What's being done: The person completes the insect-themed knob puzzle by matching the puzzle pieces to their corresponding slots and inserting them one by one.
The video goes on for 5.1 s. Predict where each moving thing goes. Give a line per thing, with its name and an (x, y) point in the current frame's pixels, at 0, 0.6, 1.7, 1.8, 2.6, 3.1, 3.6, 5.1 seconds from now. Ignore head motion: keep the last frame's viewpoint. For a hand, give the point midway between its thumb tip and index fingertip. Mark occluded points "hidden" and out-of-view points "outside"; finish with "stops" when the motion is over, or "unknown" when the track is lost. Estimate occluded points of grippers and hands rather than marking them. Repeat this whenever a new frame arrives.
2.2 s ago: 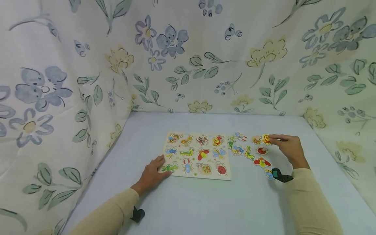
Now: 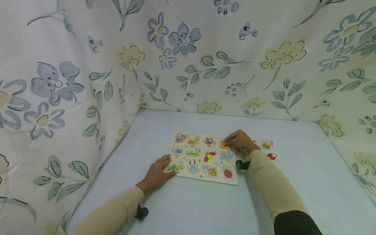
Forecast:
blue fly puzzle piece: (244, 155) (244, 155) (244, 155) (244, 155) (245, 154) (236, 148) (218, 143) (181, 154)
right hand: (224, 143) (232, 138) (246, 150) (246, 151) (246, 153) (237, 145) (218, 142) (181, 151)

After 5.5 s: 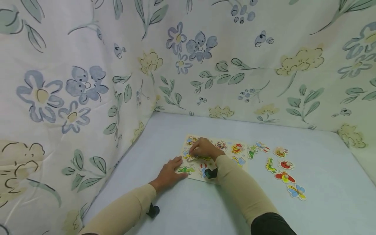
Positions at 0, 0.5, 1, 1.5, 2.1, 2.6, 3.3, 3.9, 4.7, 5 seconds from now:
right hand: (189, 155) (185, 155) (185, 155) (189, 151) (210, 153) (237, 154) (270, 157) (273, 164) stops

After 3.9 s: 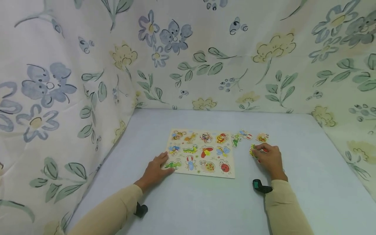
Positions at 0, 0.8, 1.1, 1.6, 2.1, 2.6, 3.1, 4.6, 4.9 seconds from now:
green caterpillar puzzle piece: (253, 151) (249, 150) (248, 150) (247, 148) (239, 145) (222, 144) (204, 145) (185, 151) (186, 151)
right hand: (255, 151) (255, 152) (253, 151) (252, 148) (243, 146) (226, 144) (207, 143) (187, 149) (188, 150)

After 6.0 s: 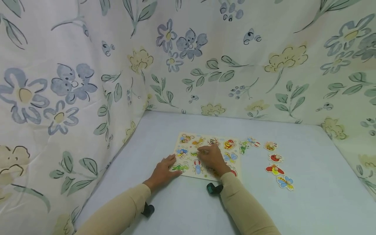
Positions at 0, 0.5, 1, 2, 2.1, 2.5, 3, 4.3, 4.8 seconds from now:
red-winged firefly puzzle piece: (274, 170) (274, 170) (274, 170) (274, 170) (274, 170) (274, 170) (274, 169) (258, 159) (241, 155)
right hand: (198, 152) (211, 151) (234, 149) (272, 160) (274, 162) (276, 166) (277, 168) (261, 156) (243, 152)

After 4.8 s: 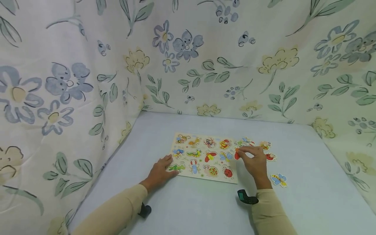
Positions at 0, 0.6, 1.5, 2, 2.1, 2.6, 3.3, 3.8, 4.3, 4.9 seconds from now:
red-winged firefly puzzle piece: (238, 153) (217, 151) (207, 156) stops
right hand: (239, 151) (217, 148) (208, 152) (207, 154) (207, 155) (207, 155) (209, 151) (222, 151) (247, 154) (276, 168)

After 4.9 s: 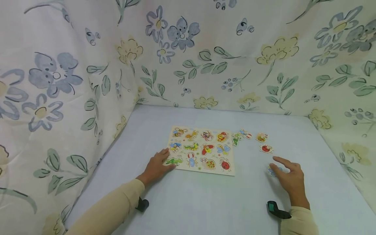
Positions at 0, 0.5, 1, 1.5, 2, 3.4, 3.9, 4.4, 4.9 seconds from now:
blue and yellow dragonfly puzzle piece: (273, 170) (273, 170) (273, 169) (271, 162) (263, 153) (226, 146) (222, 148) stops
right hand: (274, 161) (278, 169) (280, 170) (277, 163) (267, 154) (229, 143) (225, 146) (225, 148) (224, 149)

